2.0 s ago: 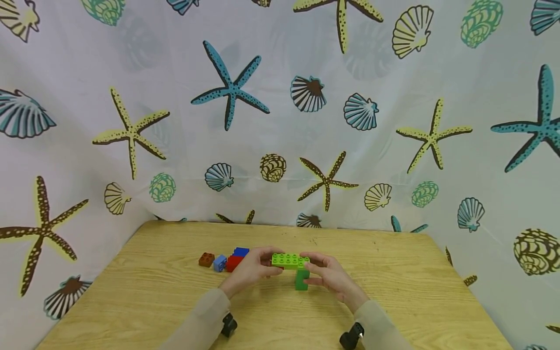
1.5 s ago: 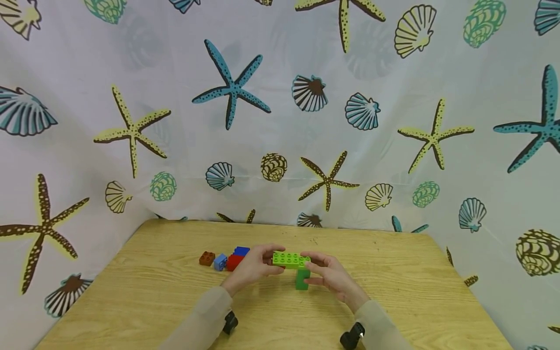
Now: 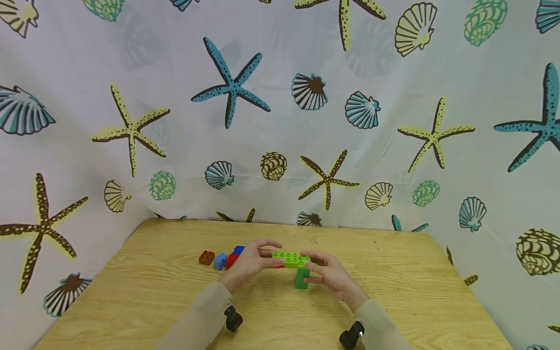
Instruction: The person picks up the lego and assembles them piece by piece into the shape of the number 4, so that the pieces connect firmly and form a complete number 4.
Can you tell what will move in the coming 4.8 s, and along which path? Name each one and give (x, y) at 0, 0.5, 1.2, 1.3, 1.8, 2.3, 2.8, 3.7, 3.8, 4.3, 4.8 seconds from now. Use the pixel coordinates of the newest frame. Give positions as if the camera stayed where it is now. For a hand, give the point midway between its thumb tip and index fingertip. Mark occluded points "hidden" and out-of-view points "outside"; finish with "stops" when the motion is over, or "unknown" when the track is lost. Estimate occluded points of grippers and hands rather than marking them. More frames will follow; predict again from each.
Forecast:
small lime green lego piece: hidden hidden hidden (256, 260) (255, 262) (255, 263) (260, 253) (271, 248) (273, 248) (281, 249) (287, 249)
left hand: (269, 245) (263, 239) (249, 249) (247, 249) (248, 252) (247, 253) (254, 245) (266, 240) (268, 240) (273, 240) (278, 239)

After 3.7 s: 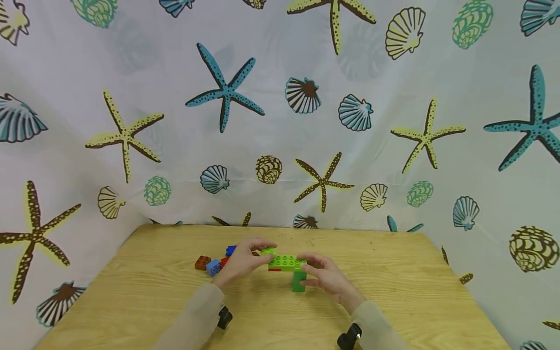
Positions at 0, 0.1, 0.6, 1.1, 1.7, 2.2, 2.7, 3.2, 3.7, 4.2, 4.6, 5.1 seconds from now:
small lime green lego piece: (268, 252) (269, 252) (277, 252) (283, 252) (293, 254) (300, 258) stops
left hand: (263, 243) (264, 243) (269, 244) (274, 242) (283, 246) (289, 250) (289, 252) (287, 253) (288, 254) (287, 253) (285, 251) (275, 243)

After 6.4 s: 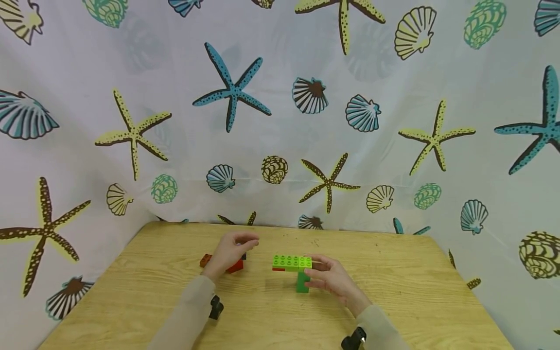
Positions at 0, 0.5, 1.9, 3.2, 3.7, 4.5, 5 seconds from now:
dark blue lego brick: (244, 256) (244, 256) (242, 249) (258, 240) (266, 241) (274, 238) (282, 240)
left hand: (247, 233) (235, 235) (234, 238) (248, 229) (256, 229) (265, 225) (273, 230)

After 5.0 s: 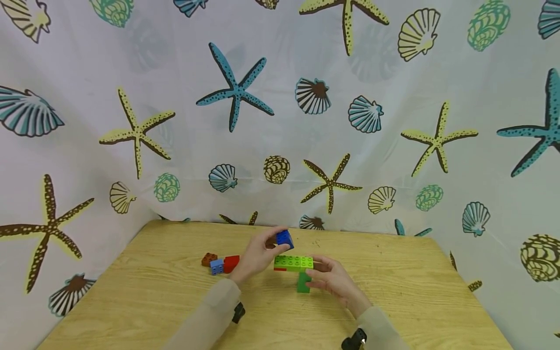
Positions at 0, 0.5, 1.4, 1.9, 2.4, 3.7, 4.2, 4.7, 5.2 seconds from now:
dark blue lego brick: (284, 239) (291, 242) (306, 252) stops
left hand: (274, 230) (280, 232) (293, 241) (293, 244) (295, 246) (292, 247) (292, 246) (290, 244) (279, 236)
right hand: (289, 254) (289, 254) (289, 253) (289, 253) (290, 254) (291, 249) (292, 244) stops

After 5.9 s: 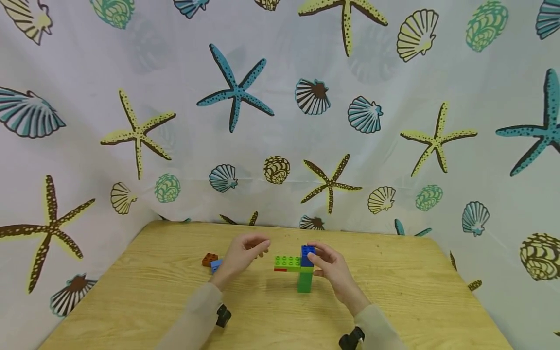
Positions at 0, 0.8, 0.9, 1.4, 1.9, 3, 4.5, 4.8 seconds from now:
red lego brick: (232, 265) (232, 265) (232, 265) (233, 263) (233, 263) (244, 244) (274, 247) (278, 247)
left hand: (258, 234) (236, 246) (233, 248) (228, 251) (228, 251) (239, 235) (265, 239) (268, 239)

